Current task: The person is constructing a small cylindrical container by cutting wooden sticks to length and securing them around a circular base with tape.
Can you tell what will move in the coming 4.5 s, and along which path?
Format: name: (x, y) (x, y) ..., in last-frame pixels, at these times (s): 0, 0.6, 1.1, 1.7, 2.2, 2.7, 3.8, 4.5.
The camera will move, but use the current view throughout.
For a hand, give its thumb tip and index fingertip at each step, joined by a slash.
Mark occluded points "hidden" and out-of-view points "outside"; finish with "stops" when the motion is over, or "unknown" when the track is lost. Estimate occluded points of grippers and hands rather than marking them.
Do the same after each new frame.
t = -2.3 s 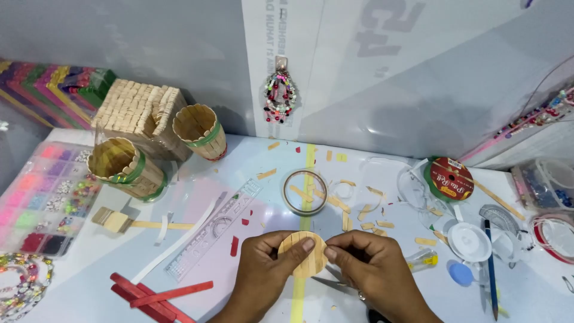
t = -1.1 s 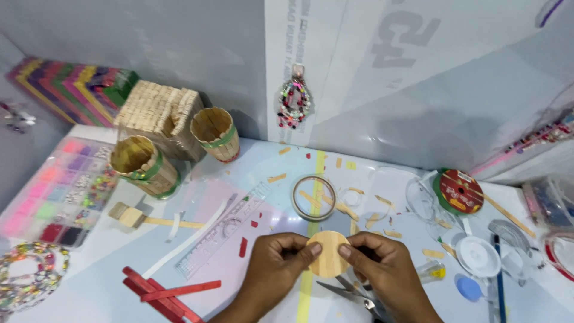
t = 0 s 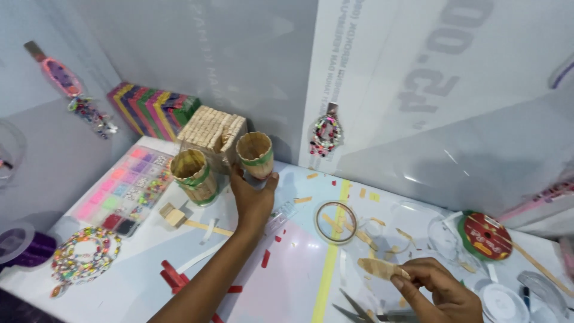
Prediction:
round wooden stick base: (382, 269) (351, 274) (320, 248) (330, 259) (334, 263) (337, 264) (337, 259) (347, 262)
light blue bottle cap: outside outside outside (483, 297) (355, 258) (343, 255) (356, 248) (356, 257)
left hand: (274, 173)/(235, 163) (368, 278)/(364, 263) (311, 233)/(319, 228) (322, 242)/(333, 233) (329, 246)/(338, 232) (341, 260)/(340, 230) (336, 255)/(339, 226) (327, 260)/(339, 263)
right hand: (395, 276)/(399, 282) (357, 278)/(363, 278) outside (480, 310)/(477, 283) (350, 277)/(354, 262) (337, 273)/(343, 238) (350, 264)/(354, 242) (349, 277)/(351, 251)

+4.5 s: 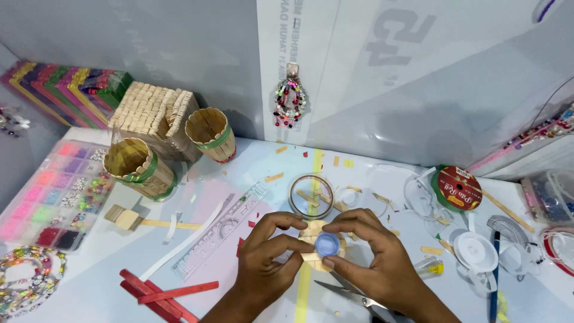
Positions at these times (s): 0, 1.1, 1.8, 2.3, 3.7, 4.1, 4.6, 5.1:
round wooden stick base: (320, 245) (321, 237) (315, 231) (305, 230) (299, 226) (297, 226) (291, 222) (291, 221)
light blue bottle cap: (327, 244) (326, 236) (350, 217) (325, 227) (287, 222) (284, 222) (276, 220) (274, 224)
tapered stick cup with green and red bands: (212, 135) (212, 135) (212, 135) (212, 135) (208, 135) (224, 129) (306, 175) (298, 182)
left hand: (299, 245)/(312, 248) (303, 248)/(318, 224) (309, 237)/(312, 230) (291, 233)/(305, 229) (295, 221)/(291, 203) (295, 219)/(290, 201) (285, 214)/(280, 196) (278, 217)/(281, 195)
right hand: (324, 260)/(323, 232) (325, 252)/(325, 222) (355, 227)/(353, 206) (326, 240)/(328, 214) (197, 167)/(212, 97) (217, 144)/(227, 94) (313, 180)/(306, 133) (303, 202)/(298, 140)

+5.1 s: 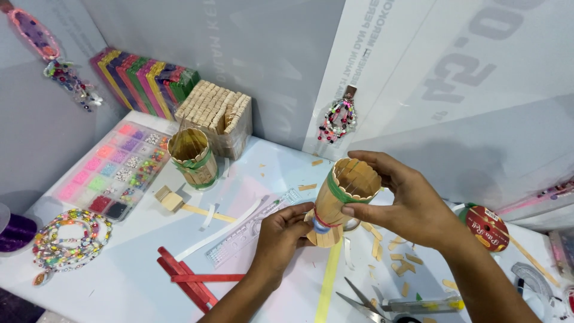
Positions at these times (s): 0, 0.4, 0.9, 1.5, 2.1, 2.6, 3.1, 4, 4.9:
light blue bottle cap: (320, 226) (321, 228) hidden hidden hidden hidden hidden (314, 206) (266, 199)
tapered stick cup with green and red bands: (343, 193) (341, 198) (346, 196) (342, 197) (339, 194) (338, 195) (339, 196) (349, 181) (315, 172)
left hand: (313, 223)/(316, 203) (314, 224)/(312, 203) (314, 222)/(311, 202) (308, 218)/(310, 201) (307, 216)/(313, 200) (308, 216)/(312, 200) (308, 215)/(315, 199) (320, 218)/(307, 191) (255, 198)/(275, 191)
right hand: (346, 211)/(348, 155) (342, 220)/(344, 161) (350, 216)/(348, 162) (344, 220)/(345, 161) (331, 221)/(342, 153) (333, 218)/(338, 156) (333, 217)/(338, 157) (372, 171)/(360, 158) (322, 172)/(333, 161)

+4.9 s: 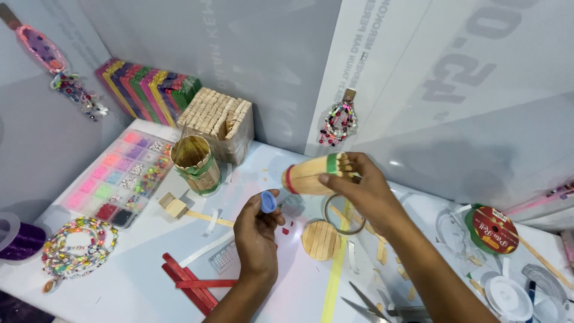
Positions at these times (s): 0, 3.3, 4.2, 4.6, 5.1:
light blue bottle cap: (267, 203) (295, 211) (344, 211) hidden hidden
tapered stick cup with green and red bands: (316, 175) (277, 161) (277, 161) (277, 161) (297, 162)
dark translucent blue cap: hidden hidden hidden (247, 151) (261, 159)
left hand: (256, 202)/(276, 195) (289, 203)/(308, 199) (265, 182)/(258, 163) (256, 174)/(245, 161) (258, 164)/(260, 161)

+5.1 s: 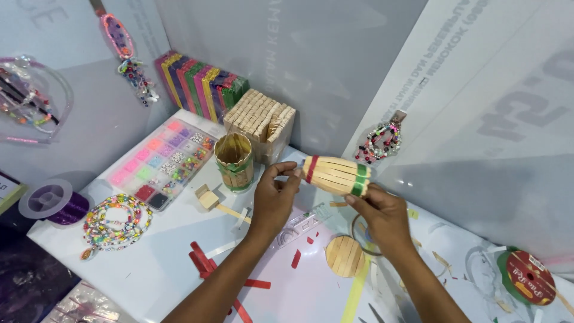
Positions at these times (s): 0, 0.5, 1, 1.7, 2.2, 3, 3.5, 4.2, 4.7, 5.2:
round wooden stick base: (344, 256) (344, 256) (344, 256) (344, 256) (344, 256) (344, 256) (344, 256) (344, 256) (346, 258) (342, 240)
tapered stick cup with green and red bands: (336, 176) (348, 195) (344, 199) (345, 203) (344, 203) (313, 228) (313, 225) (374, 184) (390, 191) (411, 211)
dark translucent blue cap: (300, 167) (306, 184) (305, 184) hidden hidden (283, 205) (283, 201) (334, 168) hidden hidden
left hand: (298, 172)/(297, 168) (320, 189)/(317, 197) (316, 188)/(311, 203) (316, 187)/(305, 210) (310, 186)/(311, 207) (320, 213)/(308, 199) (314, 207)/(305, 171) (312, 198)/(311, 172) (347, 265)/(343, 238) (334, 225)/(339, 220)
right hand: (346, 198)/(347, 202) (360, 222)/(357, 208) (353, 227)/(356, 230) (356, 229)/(357, 232) (359, 230)/(356, 224) (325, 253)/(313, 242) (327, 249)/(315, 240) (388, 214)/(382, 211) (411, 212)/(406, 211) (430, 240)/(424, 231)

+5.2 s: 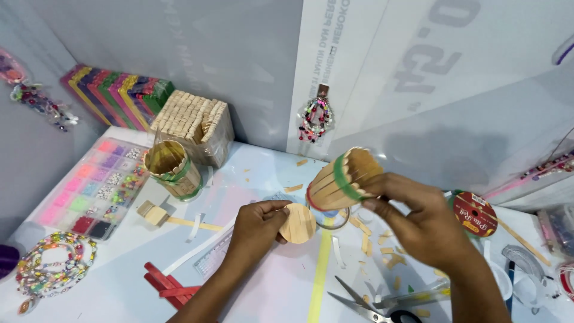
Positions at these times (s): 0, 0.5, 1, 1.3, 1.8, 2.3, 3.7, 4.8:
round wooden stick base: (297, 223) (300, 227) (304, 228) (306, 227) (309, 233) (309, 235) (280, 205) (287, 230)
tapered stick cup with green and red bands: (343, 181) (313, 201) (313, 201) (314, 200) (319, 202) (315, 203) (302, 184) (261, 182)
left hand: (287, 211)/(293, 205) (289, 210)/(299, 204) (293, 214)/(303, 205) (292, 211)/(303, 207) (292, 218)/(306, 214) (294, 219)/(306, 215) (291, 219)/(292, 200) (302, 239)/(299, 229)
right hand: (366, 205)/(360, 198) (335, 222)/(325, 214) (332, 216)/(318, 207) (332, 211)/(319, 202) (343, 188)/(331, 186) (341, 190)/(328, 190) (327, 186)/(319, 183) unknown

